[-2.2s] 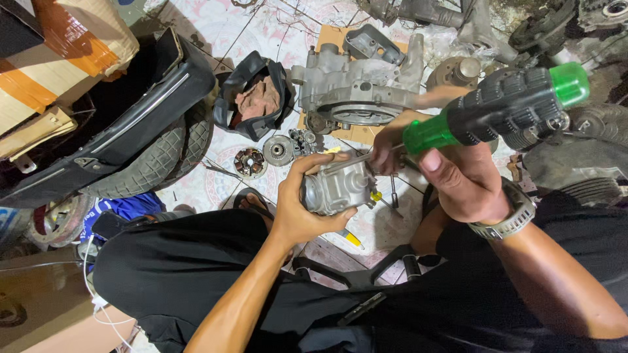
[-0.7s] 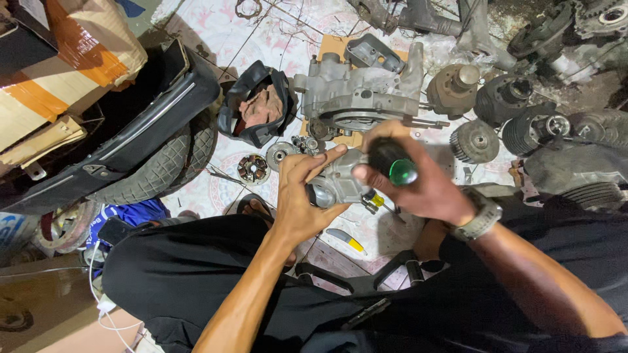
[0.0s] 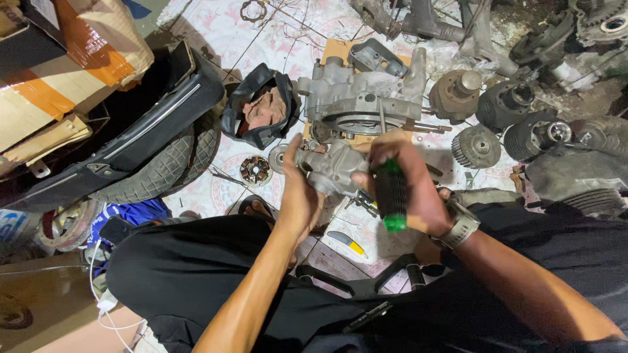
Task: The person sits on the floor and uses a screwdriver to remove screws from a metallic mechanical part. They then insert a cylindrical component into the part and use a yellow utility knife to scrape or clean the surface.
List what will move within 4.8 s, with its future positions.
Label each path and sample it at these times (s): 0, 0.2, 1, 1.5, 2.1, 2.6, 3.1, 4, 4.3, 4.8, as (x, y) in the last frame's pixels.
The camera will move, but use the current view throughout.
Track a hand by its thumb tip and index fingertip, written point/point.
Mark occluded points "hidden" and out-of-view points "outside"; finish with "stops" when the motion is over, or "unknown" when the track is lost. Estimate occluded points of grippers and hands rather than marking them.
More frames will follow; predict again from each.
silver metal carburetor body: (334, 169) (326, 170) (301, 157) (294, 155) (286, 155) (283, 154) (286, 154) (280, 160) (279, 159) (274, 149)
green and black handled screwdriver: (389, 176) (375, 178) (406, 125) (360, 173) (352, 204) (352, 196) (353, 197) (350, 207) stops
left hand: (295, 159)/(313, 135) (310, 158)/(296, 153) (277, 146)/(274, 139) (276, 141)/(268, 135) (260, 136)/(260, 136) (255, 137)/(257, 141) (257, 137)/(260, 143) (255, 151)/(248, 153) (253, 154)/(245, 153) (242, 140)/(226, 132)
right hand: (359, 180)/(376, 169) (347, 186)/(359, 176) (437, 137)/(446, 123) (390, 193)/(376, 174) (371, 226)/(360, 208) (370, 218)/(363, 205) (374, 216)/(367, 208) (366, 229)/(350, 208) (370, 219)/(362, 206) (365, 228)/(364, 195)

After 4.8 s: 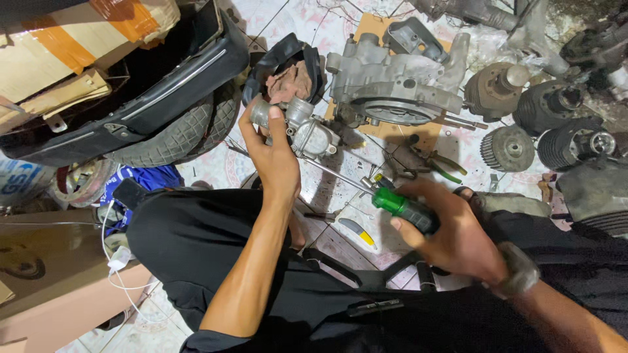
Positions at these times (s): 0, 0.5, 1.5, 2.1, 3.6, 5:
silver metal carburetor body: (305, 129) (307, 137) (301, 128) (368, 164) (351, 162) (357, 157)
green and black handled screwdriver: (382, 197) (381, 205) (419, 180) (405, 162) (393, 168) (398, 161)
left hand: (274, 116)/(256, 106) (274, 124)/(261, 115) (259, 112)/(257, 102) (350, 146)/(350, 140) (333, 132)/(348, 141) (325, 126)/(350, 133)
right hand: (394, 226)/(397, 191) (391, 230)/(385, 199) (447, 197)/(430, 177) (378, 195)/(401, 160) (398, 185)/(405, 167) (395, 184)/(413, 161)

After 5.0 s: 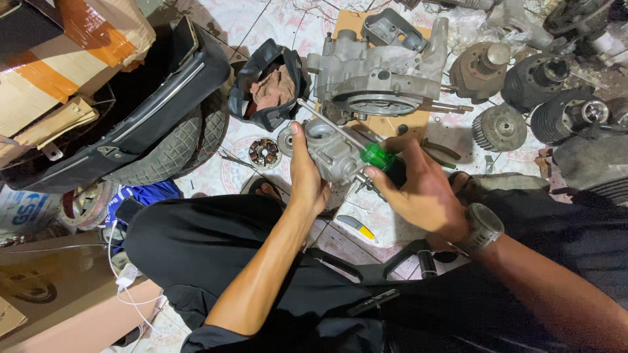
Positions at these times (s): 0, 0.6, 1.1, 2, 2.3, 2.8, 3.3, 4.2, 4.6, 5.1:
silver metal carburetor body: (332, 154) (291, 142) (295, 141) (286, 141) (285, 143) (285, 143) (234, 125) (257, 149) (268, 152) (289, 153)
green and black handled screwdriver: (371, 154) (372, 177) (371, 175) (360, 186) (358, 189) (358, 192) (377, 164) (359, 194) (363, 196) (369, 197)
left hand: (295, 127)/(327, 131) (248, 127)/(272, 117) (254, 126)/(273, 126) (248, 127)/(256, 130) (250, 131)/(255, 129) (249, 133)/(244, 143) (198, 122)/(191, 130) (213, 134)/(250, 124) (226, 136)/(261, 127) (279, 141)/(249, 141)
right hand: (370, 176)/(386, 152) (391, 197)/(382, 177) (393, 194)/(383, 178) (387, 196)/(371, 202) (385, 204)/(368, 202) (367, 211)/(367, 199) (379, 180)/(377, 154) (363, 208)/(364, 196) (361, 199)/(359, 192) (361, 179)/(369, 175)

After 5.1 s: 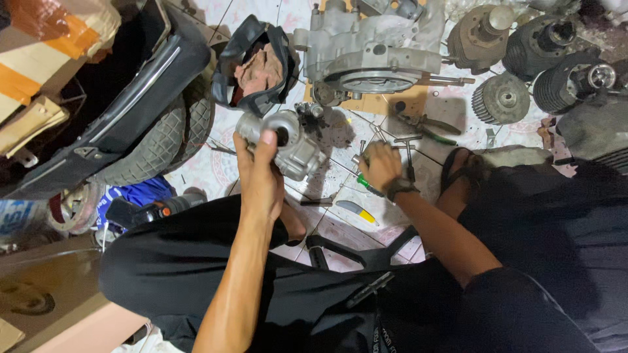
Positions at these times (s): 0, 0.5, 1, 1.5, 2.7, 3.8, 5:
silver metal carburetor body: (285, 145) (303, 138) (333, 148) (347, 187) (360, 189) (360, 223) (335, 169)
small metal cylindrical throttle slide: (399, 106) (403, 106) (403, 121) (403, 142) (432, 177) (391, 175) (349, 107)
left hand: (273, 135)/(240, 134) (329, 161)/(280, 118) (352, 171)/(334, 130) (365, 208)/(337, 172) (363, 216)/(356, 161) (370, 189)/(375, 175) (326, 139)/(332, 139)
right hand: (361, 164)/(369, 159) (392, 122)/(411, 105) (401, 116)/(409, 108) (401, 152)/(397, 133) (413, 203)/(416, 160) (387, 196)/(375, 164) (391, 114)/(395, 116)

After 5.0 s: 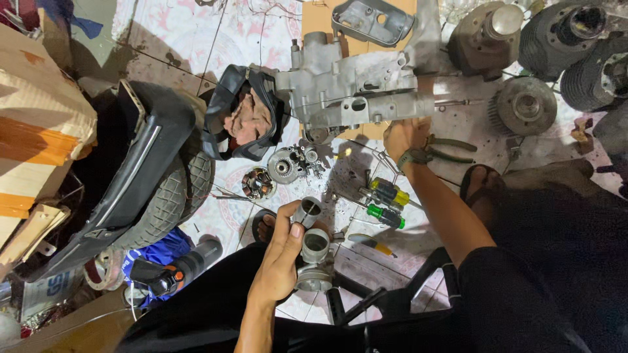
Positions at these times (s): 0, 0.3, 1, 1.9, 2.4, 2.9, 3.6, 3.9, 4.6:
silver metal carburetor body: (314, 257) (314, 261) (319, 333) outside outside outside stops
small metal cylindrical throttle slide: (307, 213) (307, 213) (313, 273) outside outside outside (348, 349) (347, 352) outside
left hand: (297, 230)/(311, 216) (298, 236)/(310, 218) (302, 300)/(327, 265) outside/(360, 330) outside/(358, 333) outside/(359, 321) outside/(360, 318) outside/(358, 321) outside/(352, 327)
right hand: (390, 137)/(396, 137) (390, 137)/(397, 139) (390, 199)/(362, 177) outside outside outside outside outside outside

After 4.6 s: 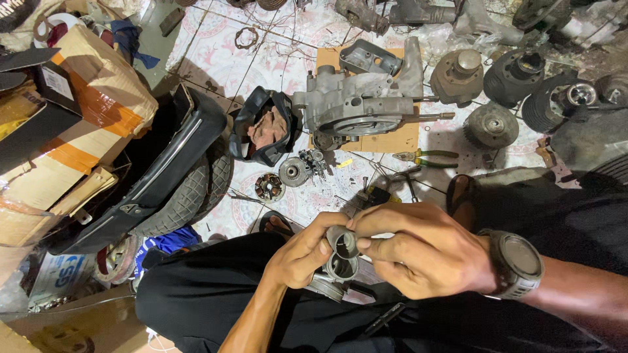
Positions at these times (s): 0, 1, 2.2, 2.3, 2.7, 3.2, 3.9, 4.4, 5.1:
silver metal carburetor body: (336, 275) (336, 278) (334, 280) (333, 280) (334, 278) (333, 277) (332, 276) (333, 281) (333, 258)
small metal cylindrical throttle slide: (341, 241) (343, 248) (337, 250) (336, 250) (338, 248) (337, 250) (336, 249) (339, 256) (334, 231)
thin metal wire clip: (350, 242) (350, 251) (345, 252) (346, 251) (349, 249) (348, 251) (351, 249) (350, 257) hidden
right hand: (367, 267)/(372, 257) (368, 272)/(370, 262) (362, 280)/(363, 267) (361, 284)/(361, 270) (363, 282)/(370, 269) (361, 278)/(365, 268) (377, 270)/(369, 260) (367, 281)/(367, 270) (355, 250)/(349, 238)

